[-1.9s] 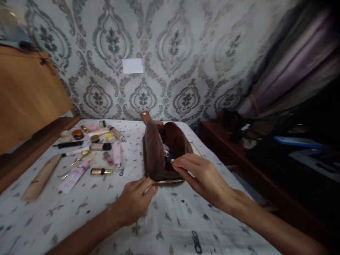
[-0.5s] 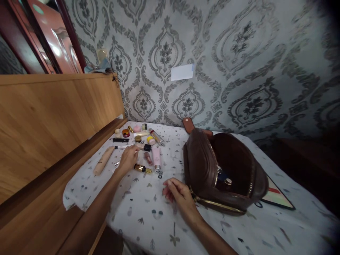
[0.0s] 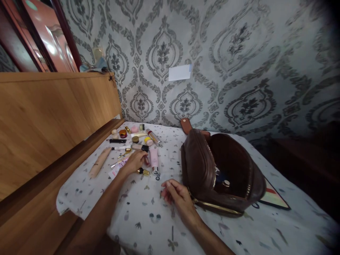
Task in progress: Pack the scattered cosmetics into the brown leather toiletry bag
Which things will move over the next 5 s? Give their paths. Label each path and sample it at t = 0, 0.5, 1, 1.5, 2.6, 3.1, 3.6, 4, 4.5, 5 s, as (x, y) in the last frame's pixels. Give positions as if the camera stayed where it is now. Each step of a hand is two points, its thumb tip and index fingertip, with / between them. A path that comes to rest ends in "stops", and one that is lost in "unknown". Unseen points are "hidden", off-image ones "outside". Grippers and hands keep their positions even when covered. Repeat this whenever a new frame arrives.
small pink square cosmetic bottle: (146, 160) (147, 162) (146, 156) (163, 173) (162, 177) (166, 179) (257, 193) (273, 179) (254, 177) (243, 178)
left hand: (143, 158)/(149, 157) (142, 161)/(147, 161) (144, 159)/(145, 157) (161, 174)/(161, 172) (160, 176)/(162, 169) (163, 180)/(166, 173) (207, 190)/(213, 186) (213, 210)/(224, 199) (214, 206)/(226, 199) (211, 200)/(223, 195)
right hand: (166, 181)/(162, 188) (166, 180)/(162, 188) (166, 180)/(162, 186) (171, 178)/(165, 181) (165, 184)/(162, 181) (169, 187)/(164, 187) (251, 196)/(241, 180) (274, 181)/(274, 158) (253, 178)/(257, 162) (241, 182)/(244, 164)

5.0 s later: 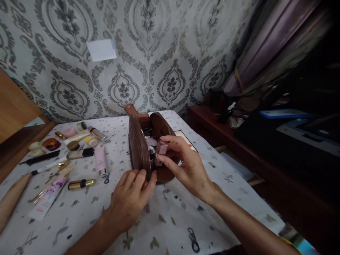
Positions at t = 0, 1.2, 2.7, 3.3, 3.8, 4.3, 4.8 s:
left hand: (145, 183)/(155, 172) (142, 179)/(152, 170) (141, 178)/(153, 171) (140, 179)/(152, 170) stops
right hand: (160, 156)/(159, 139) (153, 159)/(152, 163) unknown

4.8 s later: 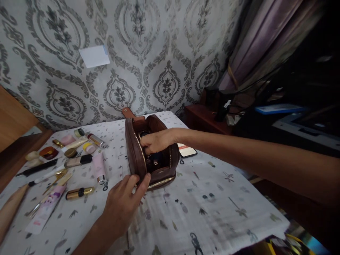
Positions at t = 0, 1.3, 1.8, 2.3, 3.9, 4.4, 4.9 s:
left hand: (135, 185)/(149, 175) (135, 186)/(148, 176) (129, 191)/(139, 183) (84, 172)/(89, 168) (92, 149)/(98, 140) (82, 158)/(81, 153) (73, 166)/(79, 162)
right hand: (148, 154)/(149, 158) (148, 150)/(142, 157) (137, 135)/(137, 138) (100, 216)/(92, 221) (106, 196)/(107, 202) (101, 207)/(104, 205) (107, 208)/(105, 207)

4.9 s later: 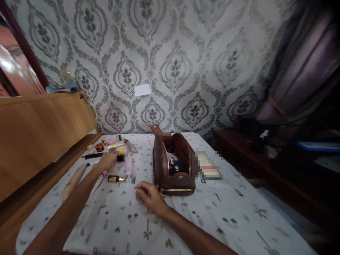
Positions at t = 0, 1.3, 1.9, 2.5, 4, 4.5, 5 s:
beige foundation bottle: hidden (140, 181) (136, 187) (139, 185) (138, 182) (134, 183) (135, 191)
black square bottle cap: (121, 158) (137, 171) (120, 166) (126, 168) (133, 173) (138, 176) (143, 182)
left hand: (115, 158)/(119, 157) (137, 173)/(139, 168) (121, 159)/(123, 159) (124, 160)/(126, 161) (135, 177)/(134, 163) (136, 184)/(135, 168) (140, 198)/(141, 176)
right hand: (137, 191)/(134, 191) (137, 182)/(137, 179) (135, 189)/(140, 190) (136, 184)/(138, 188) (135, 181)/(134, 180) (135, 182)/(137, 177) (134, 186)/(135, 178)

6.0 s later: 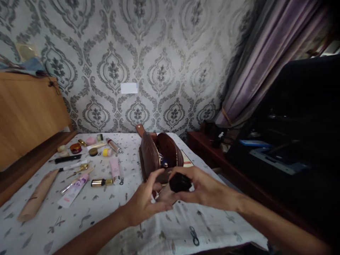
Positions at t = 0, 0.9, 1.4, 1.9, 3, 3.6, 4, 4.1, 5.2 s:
beige foundation bottle: (167, 194) (171, 154) (172, 163) hidden hidden hidden hidden hidden hidden
black square bottle cap: (180, 183) (178, 150) (176, 159) (173, 161) (176, 162) (174, 163) (173, 162) (173, 161) (170, 165)
left hand: (169, 202)/(164, 170) (167, 185)/(173, 169) (167, 184)/(172, 167) (166, 185)/(173, 170) unknown
right hand: (172, 193)/(172, 188) (171, 144)/(176, 147) (172, 148)/(178, 150) (175, 161)/(175, 164) (182, 162)/(178, 167) (178, 169)/(181, 166) (176, 166)/(176, 166) (177, 166)/(176, 166) (176, 166)/(173, 166)

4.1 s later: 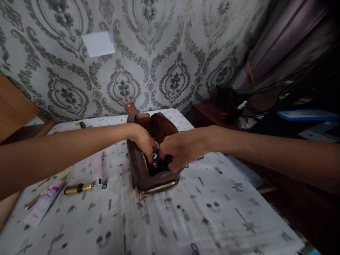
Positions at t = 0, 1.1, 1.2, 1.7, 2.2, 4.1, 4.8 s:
black square bottle cap: (167, 160) (162, 165) (163, 165) (164, 164) hidden hidden hidden
left hand: (151, 166)/(152, 165) (147, 167)/(146, 165) (146, 166)/(145, 165) (147, 168)/(144, 163) (144, 171)/(148, 166) (145, 164)/(148, 164) (144, 173)/(150, 164)
right hand: (172, 169)/(172, 167) (171, 168)/(168, 165) (170, 167)/(166, 164) (171, 168)/(166, 163) (160, 166)/(160, 164) (171, 168)/(155, 171) (167, 169)/(158, 171)

